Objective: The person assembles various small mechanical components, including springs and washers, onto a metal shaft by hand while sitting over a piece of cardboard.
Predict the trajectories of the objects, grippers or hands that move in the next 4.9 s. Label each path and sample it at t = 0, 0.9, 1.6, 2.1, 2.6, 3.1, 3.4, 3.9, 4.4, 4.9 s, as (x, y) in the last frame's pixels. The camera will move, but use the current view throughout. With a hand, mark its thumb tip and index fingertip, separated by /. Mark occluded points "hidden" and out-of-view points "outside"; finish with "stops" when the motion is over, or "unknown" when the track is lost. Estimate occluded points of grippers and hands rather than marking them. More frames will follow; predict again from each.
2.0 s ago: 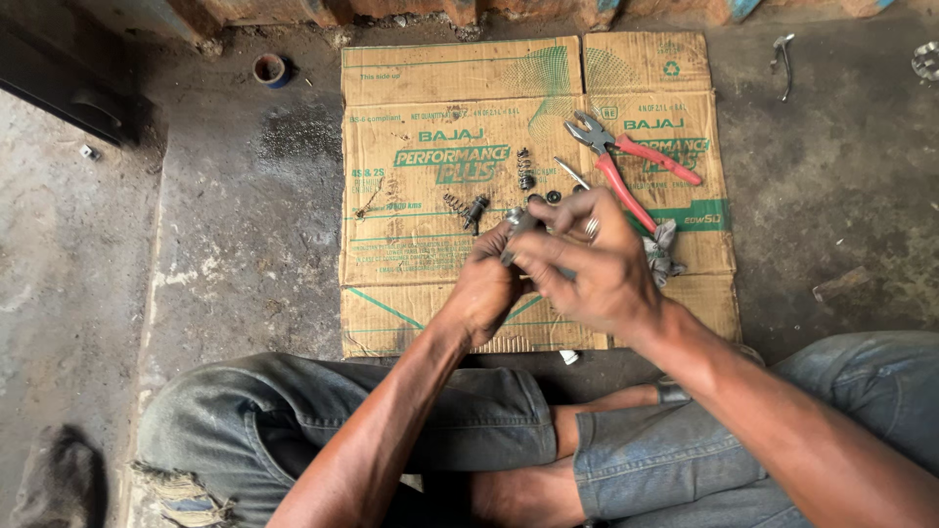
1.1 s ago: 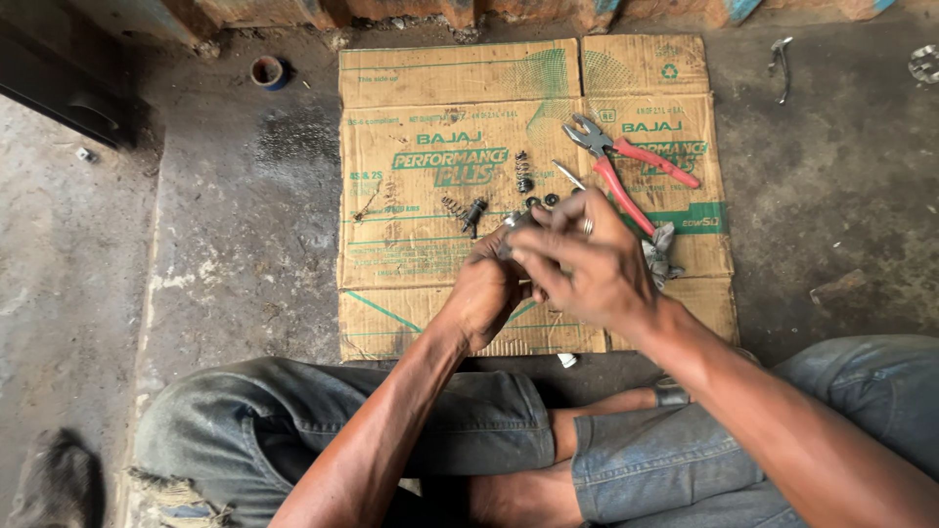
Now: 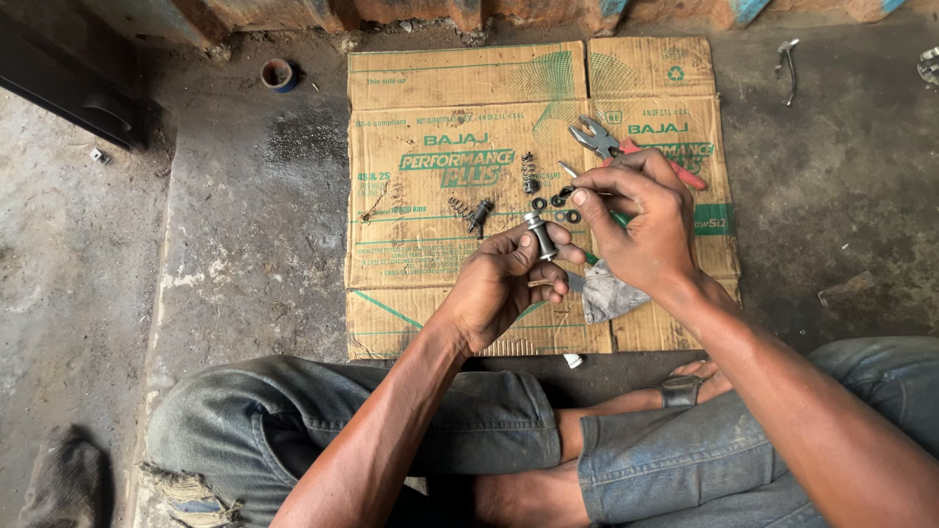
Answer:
small silver metal piston shaft: (540, 236) (529, 229) (523, 228) (521, 229) (526, 231) (527, 230) (529, 229) (525, 224) (532, 234) (532, 234)
folded piece of dark sandpaper: (566, 192) (538, 225) (525, 236) (531, 227) hidden hidden hidden hidden hidden hidden
left hand: (531, 227)/(564, 237) (542, 246)/(538, 249) (534, 242)/(525, 251) (539, 243)/(519, 254) (544, 243)/(539, 250) (540, 234)/(554, 234) (539, 232)/(557, 235) (536, 240)/(548, 243) (546, 242)/(550, 244) (547, 244)/(550, 246)
right hand: (580, 195)/(581, 180) (543, 242)/(542, 223) (528, 262)/(525, 244) (530, 233)/(531, 217) (540, 229)/(539, 211) (539, 229)/(537, 211) (539, 222)/(538, 210) (526, 250)/(527, 233) (543, 228)/(543, 211) (542, 238)/(544, 225)

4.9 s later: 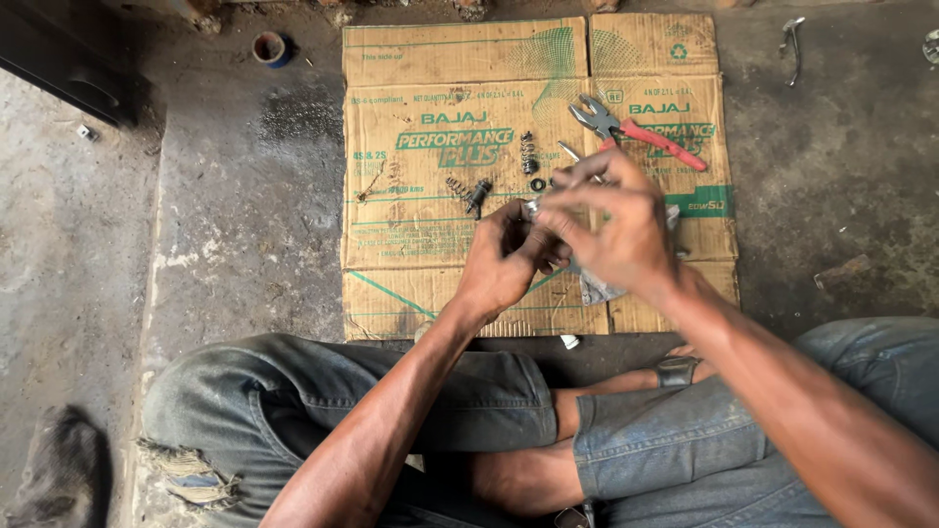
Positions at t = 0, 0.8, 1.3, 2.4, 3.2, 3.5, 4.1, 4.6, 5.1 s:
folded piece of dark sandpaper: hidden hidden hidden (559, 182) (553, 201) (553, 199) (559, 186) (575, 186) (555, 192)
left hand: (548, 224)/(550, 226) (553, 223)/(552, 225) (539, 236)/(532, 225) (562, 226)/(557, 232) (558, 224)/(537, 218) (550, 216)/(548, 214) (535, 214)/(557, 212) (538, 217)/(567, 208) (543, 219)/(542, 211)
right hand: (544, 217)/(546, 204) (551, 209)/(552, 189) (536, 235)/(538, 220) (569, 181)/(570, 166) (558, 204)/(558, 187) (564, 201)/(558, 186) (570, 188)/(565, 174) (578, 178)/(575, 167) (565, 195)/(560, 182)

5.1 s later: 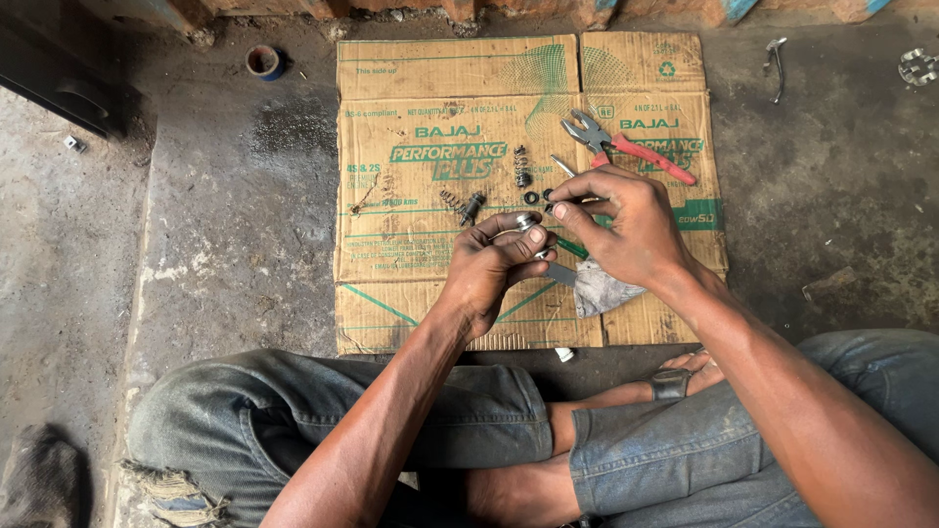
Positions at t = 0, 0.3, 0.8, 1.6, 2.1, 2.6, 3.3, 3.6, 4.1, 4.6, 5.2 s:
folded piece of dark sandpaper: (550, 207) (548, 210) hidden hidden hidden (520, 240) (565, 234) (551, 240) (542, 251) (545, 254) (553, 250)
left hand: (538, 233)/(537, 225) (542, 236)/(532, 231) (537, 243)/(530, 231) (539, 245)/(518, 241) (539, 236)/(518, 235) (534, 232)/(510, 232) (536, 238)/(533, 214) (535, 240)/(524, 213) (526, 252)/(519, 241) (525, 260)/(522, 252) (536, 258)/(525, 247)
right hand: (560, 210)/(555, 197) (559, 212)/(556, 199) (537, 231)/(538, 214) (539, 221)/(537, 205) (539, 228)/(536, 212) (536, 246)/(535, 221) (554, 217)/(545, 194) (550, 218)/(542, 203) (543, 213)/(539, 205) (550, 209)/(565, 174) (552, 209)/(567, 190)

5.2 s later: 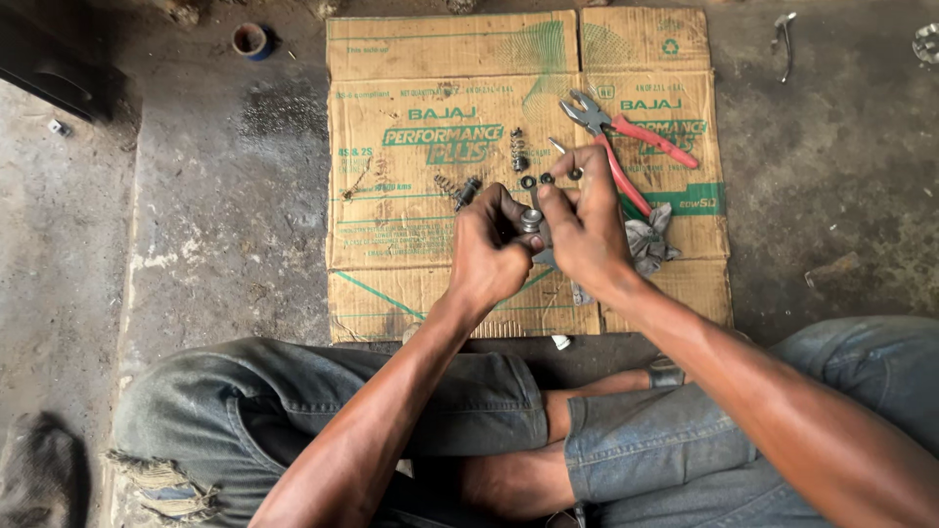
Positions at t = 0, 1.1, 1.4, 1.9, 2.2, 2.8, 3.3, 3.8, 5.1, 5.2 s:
folded piece of dark sandpaper: (544, 232) (544, 236) (531, 226) (547, 235) (548, 238) (542, 228) (545, 211) (560, 192) (525, 209) (521, 203)
left hand: (527, 241)/(516, 229) (528, 235)/(513, 227) (522, 232)/(507, 226) (532, 238)/(525, 228) (533, 242)/(525, 228) (528, 247)/(516, 237) (535, 250)/(521, 236) (521, 226)/(528, 209) (520, 220)/(516, 216) (523, 222)/(515, 220)
right hand: (544, 191)/(559, 170) (538, 190)/(550, 169) (531, 195)/(540, 174) (547, 181)/(552, 159) (546, 183)/(552, 160) (546, 186)/(553, 160) (551, 190)/(557, 169) (562, 164)/(570, 140) (535, 207)/(526, 199) (538, 207)/(532, 197)

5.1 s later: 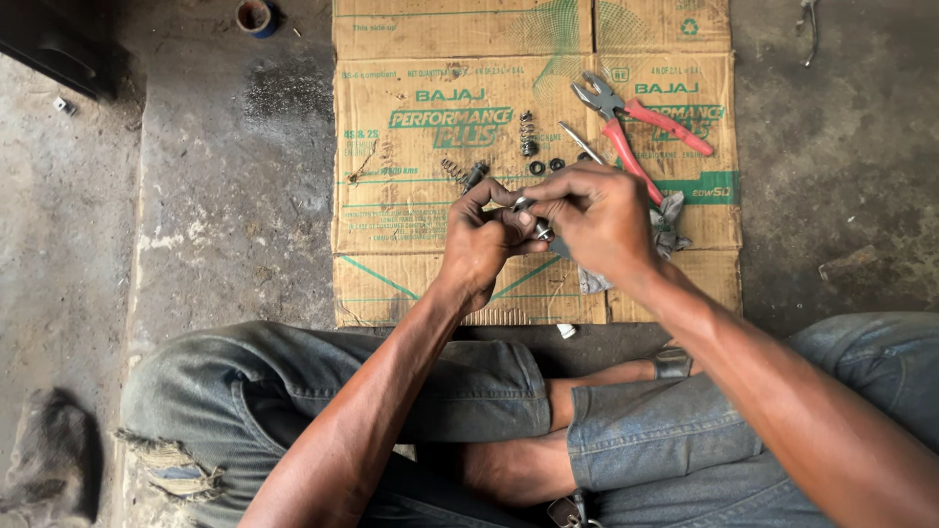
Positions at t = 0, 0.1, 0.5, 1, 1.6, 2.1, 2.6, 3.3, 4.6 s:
folded piece of dark sandpaper: (528, 202) (524, 196) (525, 200) (527, 200) (524, 198) (549, 176) (532, 200) (535, 191) (534, 201)
left hand: (524, 214)/(520, 210) (527, 215)/(519, 213) (527, 216)/(516, 212) (526, 221)/(513, 218) (522, 213)/(514, 211) (521, 204)/(520, 188) (522, 217)/(514, 210) (520, 212)/(509, 209) (525, 216)/(511, 222)
right hand: (538, 200)/(529, 192) (542, 201)/(536, 190) (544, 206)/(535, 195) (545, 199)/(537, 192) (537, 205)/(534, 197) (560, 185)/(550, 166) (536, 202)/(542, 194) (543, 196)/(549, 187) (541, 202)/(551, 197)

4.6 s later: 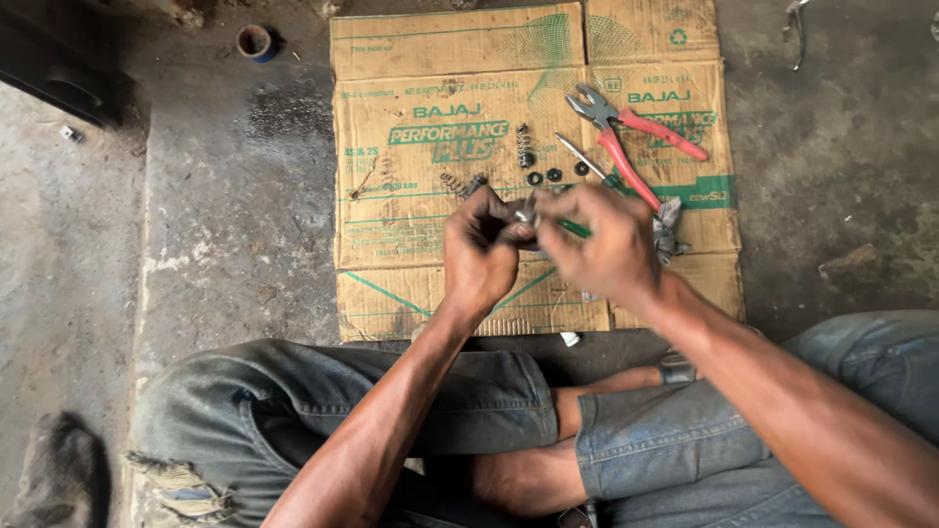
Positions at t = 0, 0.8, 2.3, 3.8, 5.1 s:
folded piece of dark sandpaper: (533, 210) (560, 170) (510, 225) (540, 210) (524, 186)
left hand: (525, 223)/(510, 230) (526, 212)/(523, 203) (516, 218)/(508, 217) (530, 252)/(517, 206) (520, 201)/(500, 176)
right hand: (540, 210)/(550, 205) (565, 174)/(564, 163) (549, 220)/(528, 219) (550, 217)/(532, 208) (535, 190)/(526, 177)

